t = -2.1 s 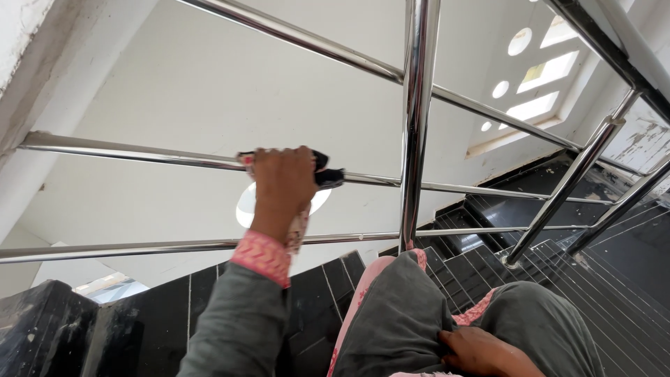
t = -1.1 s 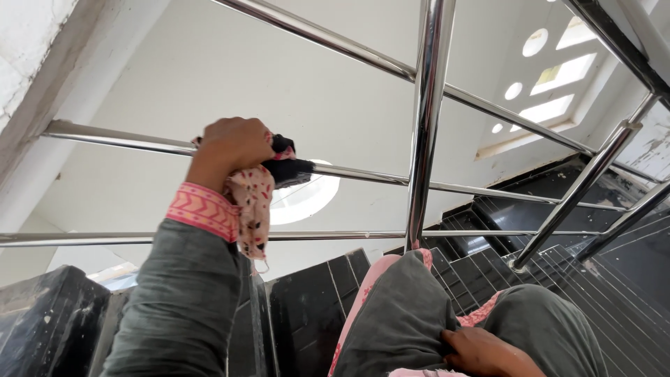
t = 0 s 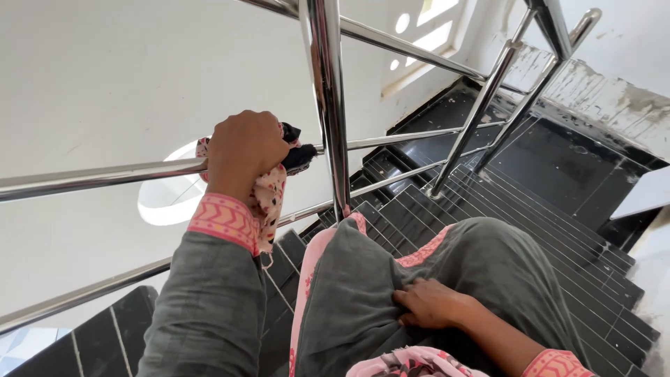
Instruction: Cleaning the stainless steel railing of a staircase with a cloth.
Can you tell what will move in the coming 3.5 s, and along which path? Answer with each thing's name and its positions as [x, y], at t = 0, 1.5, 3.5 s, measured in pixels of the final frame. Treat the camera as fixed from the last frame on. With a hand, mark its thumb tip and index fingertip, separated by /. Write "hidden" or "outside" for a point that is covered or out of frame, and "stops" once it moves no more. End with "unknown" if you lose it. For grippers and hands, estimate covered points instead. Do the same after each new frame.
pink and black patterned cloth: [276, 173] [277, 156] [266, 166]
left hand: [292, 142]/[269, 141] [277, 138]/[261, 132] [254, 163]/[250, 149]
right hand: [402, 322]/[403, 300] [442, 338]/[444, 334] unknown

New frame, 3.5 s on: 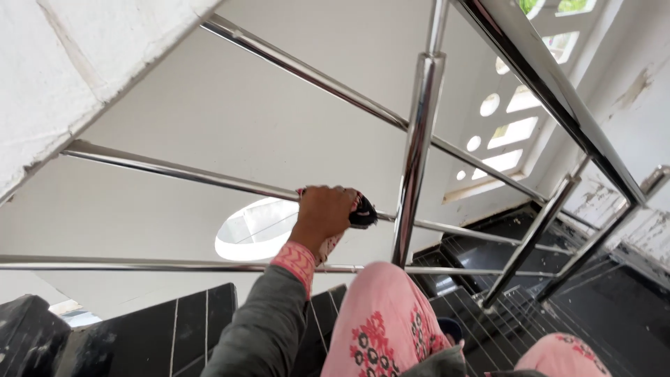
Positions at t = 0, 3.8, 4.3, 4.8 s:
pink and black patterned cloth: [354, 215] [361, 216] [361, 215] [333, 207]
left hand: [347, 210]/[346, 199] [348, 219]/[350, 207] [346, 221]/[349, 208] [309, 212]/[319, 195]

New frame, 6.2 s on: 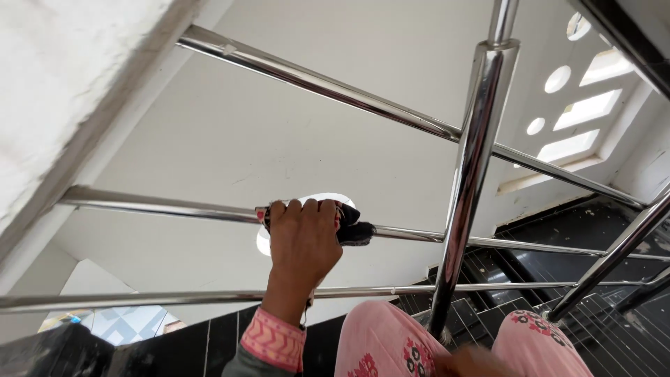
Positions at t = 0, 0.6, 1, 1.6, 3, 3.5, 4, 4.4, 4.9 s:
pink and black patterned cloth: [343, 225] [352, 238] [353, 241] [448, 247] [380, 234] [358, 256] [374, 252] [377, 253] [387, 254]
left hand: [324, 221]/[323, 224] [333, 235]/[332, 225] [331, 234]/[332, 228] [433, 252]/[431, 236] [364, 224]/[359, 204] [378, 236]/[358, 235] [399, 239]/[376, 227] [401, 241]/[376, 226] [409, 240]/[384, 222]
right hand: [497, 370]/[503, 357] outside/[354, 329] [436, 301]/[438, 284] [426, 331]/[425, 325] [419, 329]/[415, 322] [416, 334]/[414, 331] stops

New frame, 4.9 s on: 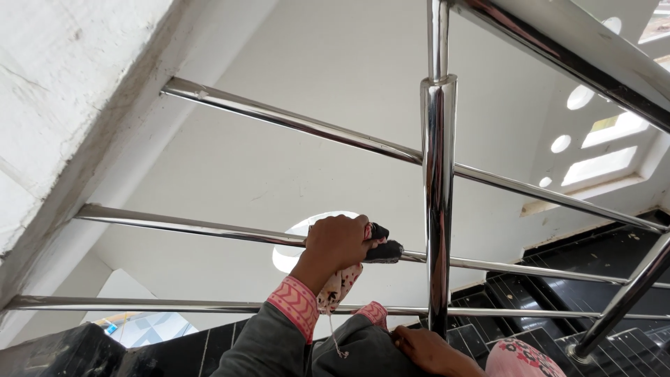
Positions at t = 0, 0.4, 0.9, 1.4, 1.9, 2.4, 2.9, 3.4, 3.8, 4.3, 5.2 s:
pink and black patterned cloth: [358, 260] [287, 253] [392, 278] [277, 227] [372, 247] [365, 268] stops
left hand: [378, 247]/[358, 230] [263, 289]/[261, 246] [338, 308]/[311, 262] [216, 199]/[218, 209] [215, 200]/[216, 214] [209, 203]/[212, 215] stops
right hand: [398, 343]/[398, 340] [397, 333]/[393, 327] [389, 301]/[396, 263] [277, 243]/[282, 209] [359, 250]/[364, 230] [337, 234]/[335, 237] [341, 234]/[338, 237] [341, 229]/[341, 236] [343, 235]/[340, 239] [349, 234]/[352, 237] [350, 238]/[343, 239]

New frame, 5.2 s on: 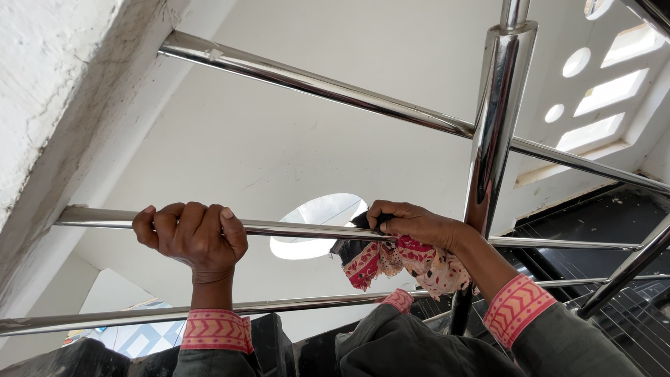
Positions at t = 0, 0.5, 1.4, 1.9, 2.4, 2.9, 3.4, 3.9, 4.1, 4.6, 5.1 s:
pink and black patterned cloth: [402, 258] [408, 253] [414, 242] [314, 237] [481, 174] [457, 262] [471, 234] [491, 190] [475, 240] [331, 52] [327, 121]
right hand: [384, 228]/[374, 230] [392, 229]/[388, 227] [408, 256]/[408, 220] [310, 252]/[307, 213] [502, 166]/[529, 129] [462, 265]/[480, 234] [455, 249]/[473, 217] [501, 209]/[515, 160] [485, 258]/[476, 220] [369, 116]/[337, 36] [348, 108]/[328, 65]

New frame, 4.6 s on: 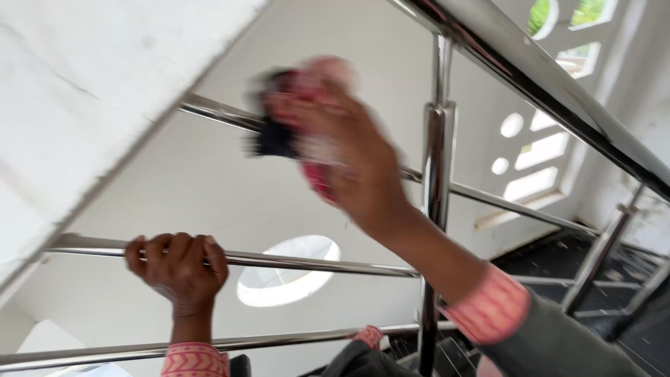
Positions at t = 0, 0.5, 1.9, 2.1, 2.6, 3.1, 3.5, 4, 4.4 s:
pink and black patterned cloth: [298, 120] [297, 166] hidden [413, 326] [412, 334] [407, 341] [405, 339] [286, 171] [254, 171]
left hand: [202, 234]/[200, 247] [198, 241]/[199, 256] [209, 154]/[211, 157] [203, 165]/[192, 131] [209, 179]/[196, 123] [277, 164]/[202, 128] [206, 237]/[183, 241] [191, 226]/[176, 266] [190, 224]/[177, 264]
right hand: [328, 165]/[302, 112] [314, 156]/[298, 126] unknown

